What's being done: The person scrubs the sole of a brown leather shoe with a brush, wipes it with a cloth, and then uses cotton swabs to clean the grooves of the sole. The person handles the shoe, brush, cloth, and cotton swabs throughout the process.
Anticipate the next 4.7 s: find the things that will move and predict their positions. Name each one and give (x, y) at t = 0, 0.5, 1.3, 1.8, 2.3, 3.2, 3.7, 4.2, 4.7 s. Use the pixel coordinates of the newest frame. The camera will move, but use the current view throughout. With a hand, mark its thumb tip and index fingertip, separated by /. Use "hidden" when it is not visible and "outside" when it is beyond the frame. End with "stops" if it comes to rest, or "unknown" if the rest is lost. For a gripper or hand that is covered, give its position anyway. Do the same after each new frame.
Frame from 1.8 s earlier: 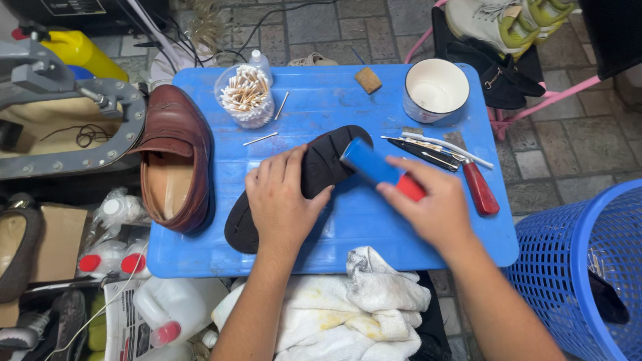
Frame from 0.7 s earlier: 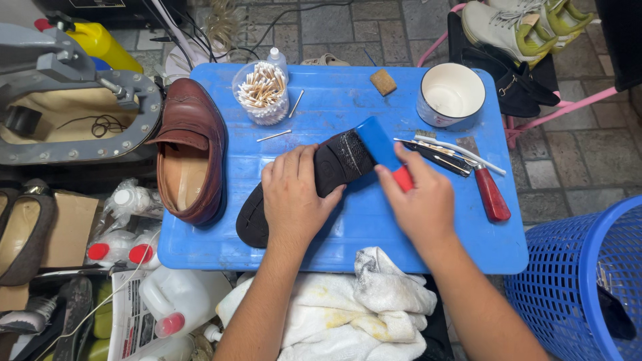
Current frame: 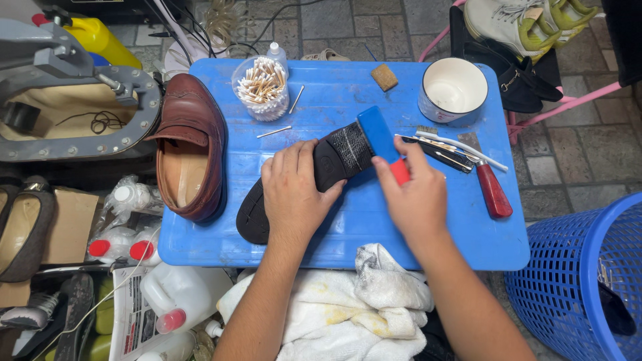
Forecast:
blue and red brush: (383, 144) (362, 171) (375, 171) (384, 162) (384, 133) (379, 167) (393, 146) (375, 155) (375, 149)
right hand: (377, 162)/(396, 143) (361, 190)/(377, 164) (373, 190)/(384, 159) (389, 180)/(390, 148) (385, 152)/(393, 117) (385, 184)/(386, 151) (391, 162)/(403, 131) (377, 174)/(386, 144) (379, 169)/(386, 138)

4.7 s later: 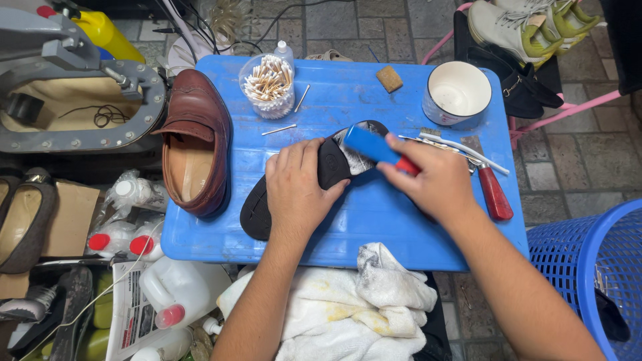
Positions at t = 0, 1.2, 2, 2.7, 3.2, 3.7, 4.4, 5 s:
blue and red brush: (380, 150) (386, 138) (373, 154) (382, 167) (414, 141) (374, 164) (374, 148) (390, 133)
right hand: (384, 170)/(391, 139) (384, 156)/(399, 128) (374, 170)/(384, 140) (378, 186)/(388, 156) (403, 156)/(423, 132) (372, 185)/(384, 154) (374, 168)/(377, 136) (389, 153)/(397, 118)

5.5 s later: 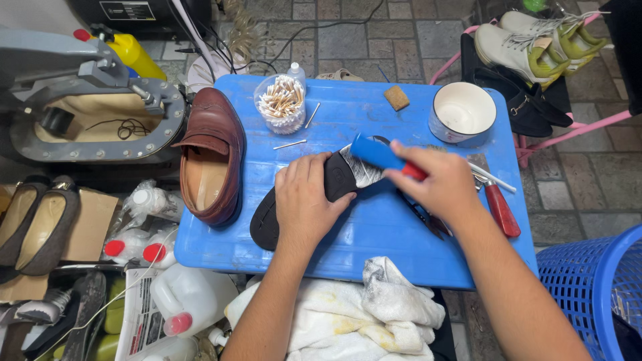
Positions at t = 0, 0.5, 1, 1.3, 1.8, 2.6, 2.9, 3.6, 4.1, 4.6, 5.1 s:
blue and red brush: (387, 158) (377, 178) (389, 181) (383, 184) (410, 183) (440, 198) stops
stained white cloth: (363, 316) (363, 316) (363, 316) (363, 316) (363, 316) (363, 316) (360, 320) (390, 298) (363, 264) (357, 268) (361, 269)
left hand: (352, 198)/(328, 154) (353, 195)/(328, 152) (355, 199)/(331, 155) (354, 198)/(331, 153) (355, 197)/(333, 154) (357, 193)/(332, 152) (355, 195)/(332, 154) (353, 196)/(331, 154) (348, 186)/(329, 150) (352, 189)/(325, 156) (355, 192)/(325, 159)
right hand: (389, 176)/(394, 144) (384, 197)/(380, 166) (393, 201)/(390, 168) (389, 202)/(388, 171) (408, 204)/(409, 171) (453, 219)/(466, 194) (384, 314)/(393, 284) (477, 220)/(461, 216) (358, 140)/(375, 128) (356, 181)/(347, 161) (373, 172)/(371, 159)

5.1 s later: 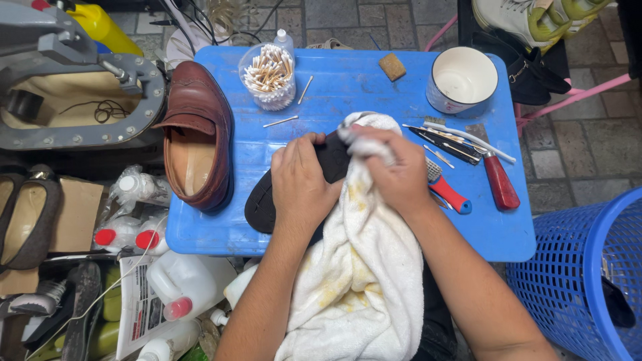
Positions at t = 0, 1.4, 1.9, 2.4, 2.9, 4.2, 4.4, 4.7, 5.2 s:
blue and red brush: (442, 186) (442, 186) (442, 186) (442, 186) (442, 186) (456, 153) (454, 152) (473, 178) (473, 178)
stained white cloth: (359, 251) (358, 269) (364, 262) (360, 265) (356, 309) (365, 307) stops
left hand: (352, 173)/(320, 140) (339, 164)/(324, 139) (350, 178)/(323, 140) (339, 170)/(325, 130) (352, 177)/(327, 132) (352, 176)/(330, 137) (352, 176)/(330, 136) stops
right hand: (369, 152)/(367, 138) (351, 211)/(350, 169) (373, 183)/(380, 142) (341, 176)/(337, 138) (363, 285)/(375, 281) (459, 168)/(470, 162) (457, 167)/(463, 160) (440, 200)/(444, 190) (438, 193)/(443, 188)

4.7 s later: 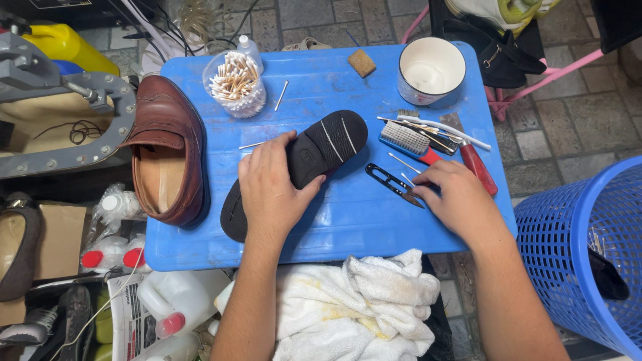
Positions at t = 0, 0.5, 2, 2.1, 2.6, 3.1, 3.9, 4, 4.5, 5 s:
cotton swab: (408, 180) (406, 183) (351, 110) (351, 111) (352, 119) (354, 124) (357, 131) (357, 132) (357, 137) (364, 149)
right hand: (415, 193)/(419, 182) (413, 186)/(418, 180) (348, 109)/(354, 107) (346, 112)/(354, 110) (348, 122)/(355, 118) (350, 125)/(354, 122) (350, 135)/(357, 131) (351, 136)/(358, 132) (353, 143)/(360, 138) (362, 156)/(363, 150)

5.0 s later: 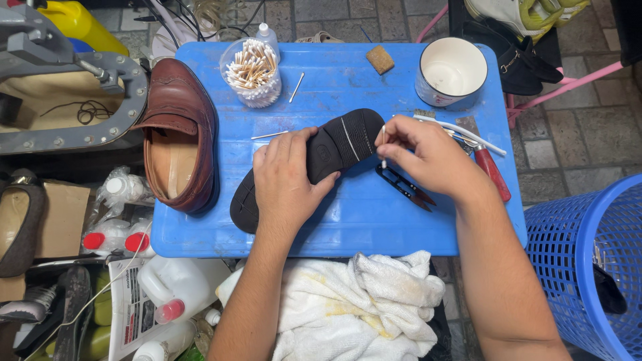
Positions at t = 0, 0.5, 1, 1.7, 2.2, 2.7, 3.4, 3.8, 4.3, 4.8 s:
cotton swab: (384, 145) (378, 128) (410, 120) (412, 121) hidden hidden hidden hidden hidden hidden
cotton swab: (296, 87) (296, 87) (296, 87) (296, 87) (332, 74) (364, 63) hidden hidden hidden hidden
left hand: (336, 178)/(313, 130) (336, 177)/(313, 130) (337, 177)/(314, 129) (345, 174)/(309, 128) (295, 89)/(301, 86) (343, 60)/(348, 56) (271, 31)/(274, 28) (233, 57)/(233, 56) (362, 114)/(358, 105) (372, 127)/(369, 117)
right hand: (382, 152)/(382, 146) (383, 137)/(380, 124) (422, 139)/(410, 114) (444, 128)/(444, 105) (390, 138)/(388, 124) (370, 175)/(366, 171) (380, 161)/(377, 159) (384, 153)/(380, 150) (383, 157)/(408, 121) (379, 156)/(386, 149)

